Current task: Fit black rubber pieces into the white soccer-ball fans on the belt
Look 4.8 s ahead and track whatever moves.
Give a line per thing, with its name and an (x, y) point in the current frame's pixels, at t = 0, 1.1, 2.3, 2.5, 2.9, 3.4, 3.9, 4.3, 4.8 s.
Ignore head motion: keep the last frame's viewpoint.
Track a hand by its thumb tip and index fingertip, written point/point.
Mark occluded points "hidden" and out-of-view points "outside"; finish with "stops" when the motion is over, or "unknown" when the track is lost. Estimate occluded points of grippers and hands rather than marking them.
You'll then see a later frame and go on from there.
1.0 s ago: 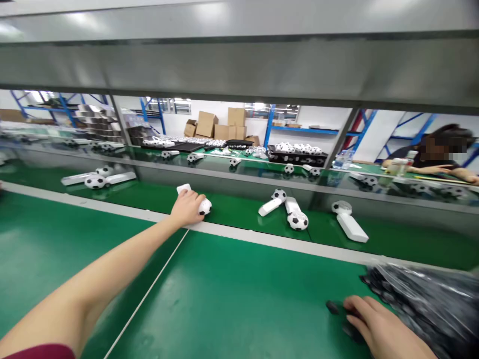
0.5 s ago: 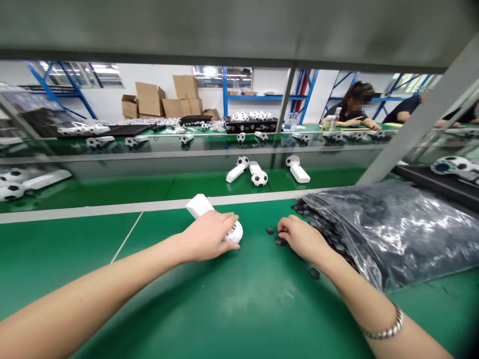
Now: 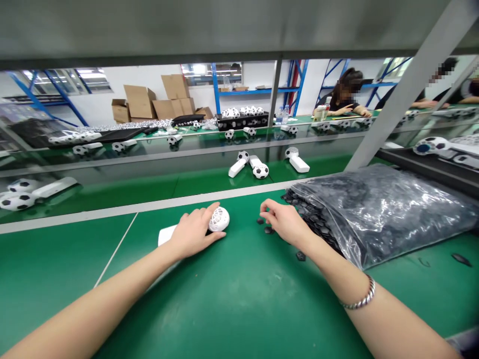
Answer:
white soccer-ball fan: (198, 226) (227, 230) (229, 230) (229, 231) (228, 230) (230, 233) (220, 231) (220, 223) (220, 222)
black rubber piece: (263, 211) (239, 230) (237, 236) (237, 236) (237, 236) (239, 238) (233, 243) (226, 235) (226, 234)
black rubber piece: hidden hidden hidden hidden hidden hidden (259, 216) (242, 233) (238, 235)
left hand: (224, 231)/(219, 204) (239, 238)/(236, 209) (243, 241)/(239, 214) (243, 241)/(238, 215) (243, 240)/(238, 215) (240, 247)/(238, 217) (226, 236)/(243, 218) (234, 244)/(241, 215) (243, 243)/(240, 217)
right hand: (264, 214)/(263, 217) (246, 235)/(236, 229) (242, 237)/(244, 224) (241, 238)/(242, 218) (242, 237)/(240, 217) (266, 209)/(268, 211) (261, 217)/(258, 219) (245, 232)/(246, 231) (241, 236)/(247, 232)

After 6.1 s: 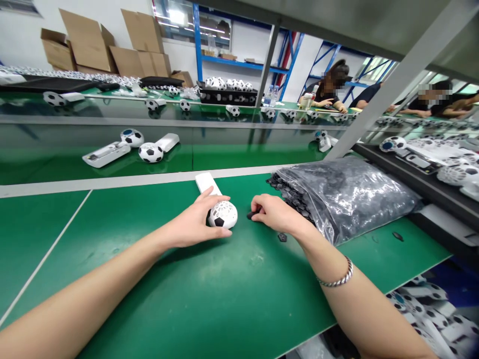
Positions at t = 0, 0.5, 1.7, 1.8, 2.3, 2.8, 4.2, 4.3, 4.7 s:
white soccer-ball fan: (216, 202) (218, 203) (222, 202) (222, 200) (218, 203) (222, 201) (224, 202) (225, 206) (225, 209)
black rubber piece: (251, 214) (241, 215) (229, 222) (227, 219) (225, 221) hidden hidden hidden hidden
black rubber piece: hidden hidden hidden hidden hidden (231, 215) (226, 224) (230, 221) (231, 207)
left hand: (228, 231)/(229, 200) (222, 230)/(230, 200) (230, 225)/(233, 207) (229, 226)/(232, 206) (230, 230)/(231, 206) (210, 224)/(222, 201) (216, 220)/(220, 203) (216, 224)/(223, 207) (217, 227)/(224, 208)
right hand: (253, 218)/(253, 215) (244, 214)/(239, 216) (233, 221)/(238, 216) (238, 221)/(240, 215) (242, 216)/(239, 213) (235, 216)/(231, 218) (230, 226)/(228, 227) (234, 219)/(228, 219) (235, 213)/(233, 215)

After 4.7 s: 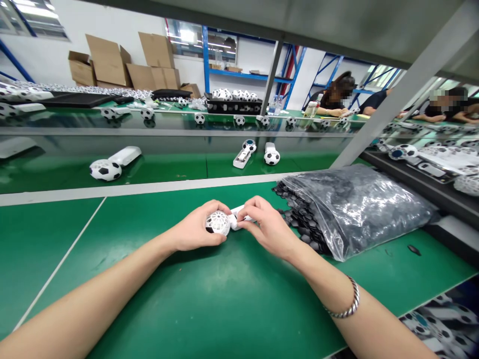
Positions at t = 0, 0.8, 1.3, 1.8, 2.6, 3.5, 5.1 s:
white soccer-ball fan: (231, 218) (233, 216) (194, 143) (323, 161) stops
white soccer-ball fan: (245, 154) (245, 154) (266, 146) (256, 140) (221, 236) (216, 224) (218, 225)
black rubber piece: (237, 216) (227, 231) hidden hidden hidden hidden hidden
black rubber piece: hidden hidden hidden hidden (266, 208) (245, 222) (237, 227)
left hand: (223, 236)/(231, 217) (227, 237)/(230, 222) (205, 164)/(198, 150) (215, 163)/(211, 152) (247, 252)/(236, 207) (238, 230)/(229, 198) (234, 235)/(235, 200)
right hand: (241, 222)/(239, 224) (227, 233)/(234, 231) (260, 150)/(269, 143) (258, 142)/(258, 139) (267, 208)/(265, 205) (251, 223)/(245, 223) (267, 199)/(267, 197)

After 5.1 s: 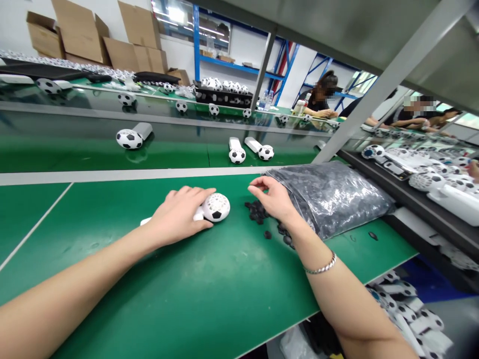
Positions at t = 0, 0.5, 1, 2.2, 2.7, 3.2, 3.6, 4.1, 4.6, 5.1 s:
white soccer-ball fan: (198, 212) (197, 226) (197, 226) (199, 207) (196, 202) (194, 202) (193, 201) (196, 201) (205, 201) (211, 201)
black rubber piece: (216, 214) (219, 215) (219, 215) (207, 220) (206, 214) (205, 214) (204, 214) (205, 214) hidden hidden
black rubber piece: hidden hidden hidden (248, 204) (238, 198) (233, 200) (221, 217) (220, 215) (222, 220) (211, 223)
left hand: (214, 223)/(217, 189) (327, 286)/(315, 247) unknown
right hand: (248, 189)/(248, 187) (259, 179)/(260, 179) (259, 183)/(258, 184) (249, 203)/(248, 203) (242, 199)/(234, 194) (238, 202)/(235, 201) (226, 218)/(227, 217) (224, 218)/(229, 209) (262, 199)/(265, 195) (253, 198)/(248, 198)

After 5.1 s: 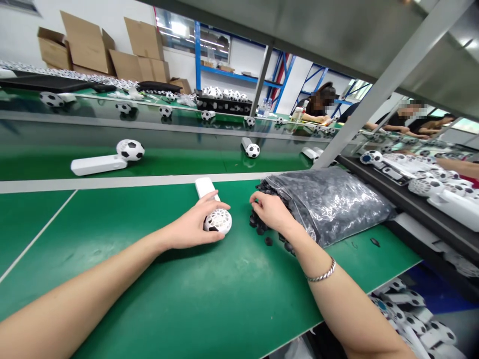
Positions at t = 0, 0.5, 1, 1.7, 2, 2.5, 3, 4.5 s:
white soccer-ball fan: (213, 208) (213, 208) (212, 205) (211, 205) (213, 204) (216, 206) (223, 210) (227, 205)
black rubber piece: (253, 203) (241, 205) (239, 209) (223, 224) (223, 223) (223, 227) hidden hidden
black rubber piece: hidden hidden hidden hidden hidden (252, 212) (243, 205) (224, 219)
left hand: (223, 235)/(230, 210) (225, 235)/(230, 213) (220, 231)/(228, 211) (223, 231)/(229, 213) (222, 229)/(229, 215) (227, 236)/(225, 209) (214, 234)/(227, 210) (224, 224)/(227, 208)
right hand: (254, 204)/(249, 204) (239, 209)/(233, 201) (240, 210)/(233, 207) (224, 226)/(229, 224) (223, 224)/(232, 222) (250, 214)/(251, 213) (243, 209)/(238, 202) (223, 220)/(229, 219)

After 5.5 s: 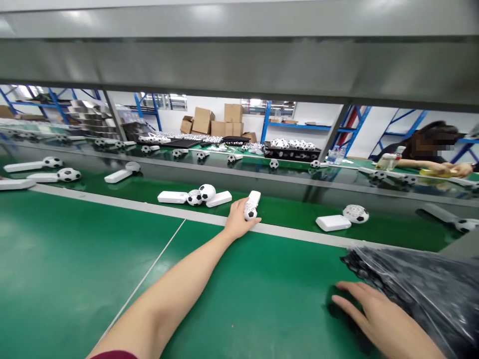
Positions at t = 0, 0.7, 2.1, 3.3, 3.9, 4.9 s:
white soccer-ball fan: (252, 206) (266, 209) stops
white soccer-ball fan: (215, 196) (247, 220) (305, 312) (314, 317) (314, 319) (320, 316)
black rubber piece: hidden hidden (352, 309) (314, 306) (308, 297) hidden
left hand: (259, 219)/(250, 198) (248, 233)/(248, 217) (278, 309)/(293, 266) (314, 313)/(301, 262) (312, 302)/(301, 263) (318, 315)/(308, 276)
right hand: (337, 297)/(336, 289) (347, 323)/(340, 311) (349, 324)/(350, 312) (321, 308)/(316, 310) (312, 299)/(307, 274) (339, 309)/(338, 307)

